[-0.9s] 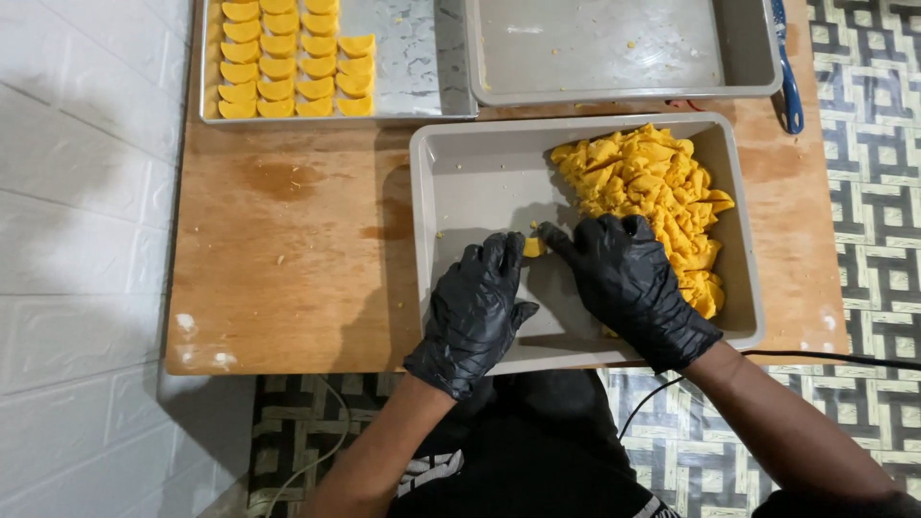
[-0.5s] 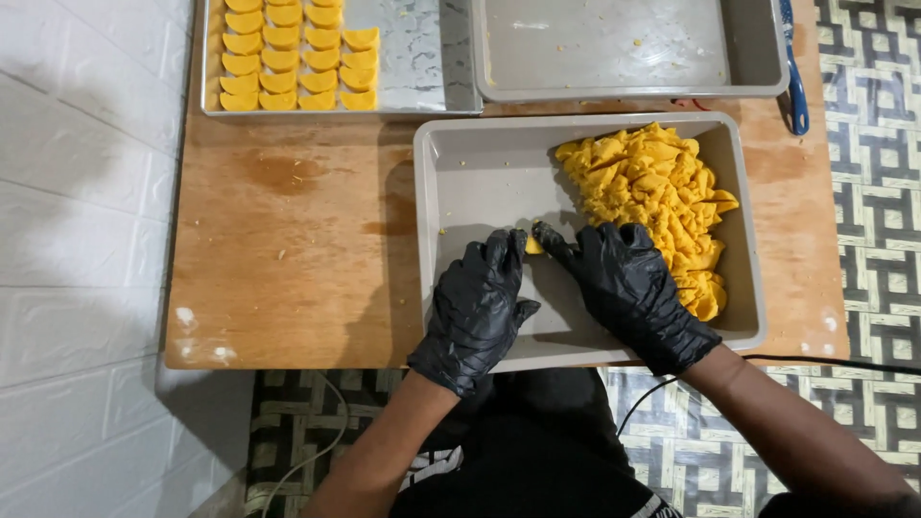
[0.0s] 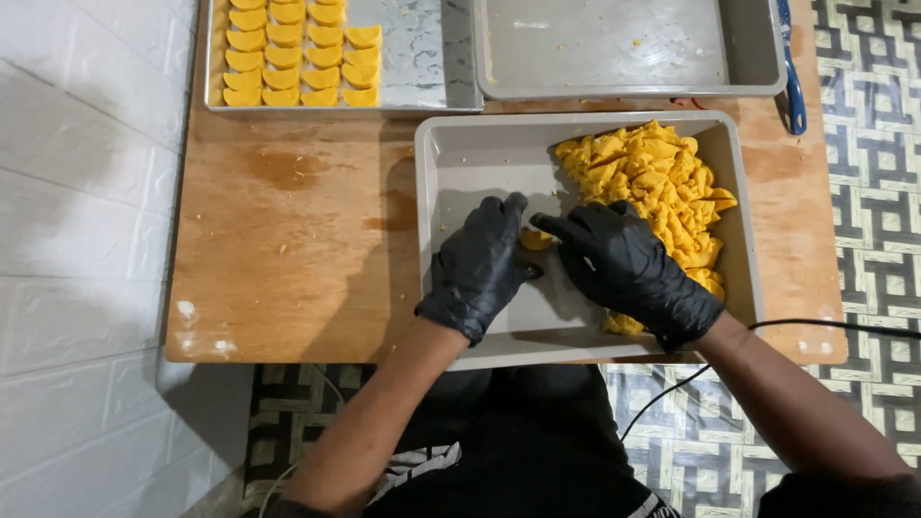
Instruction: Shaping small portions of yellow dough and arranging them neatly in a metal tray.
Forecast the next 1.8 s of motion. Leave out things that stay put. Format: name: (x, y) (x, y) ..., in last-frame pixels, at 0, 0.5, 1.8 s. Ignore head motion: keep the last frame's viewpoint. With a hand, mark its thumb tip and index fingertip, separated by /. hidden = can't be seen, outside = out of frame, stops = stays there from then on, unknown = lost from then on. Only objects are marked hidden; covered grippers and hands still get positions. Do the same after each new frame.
left hand: (529, 265)/(519, 196) (522, 259)/(539, 176) (524, 246)/(517, 222)
right hand: (561, 243)/(538, 224) (553, 239)/(542, 225) (548, 263)/(556, 229)

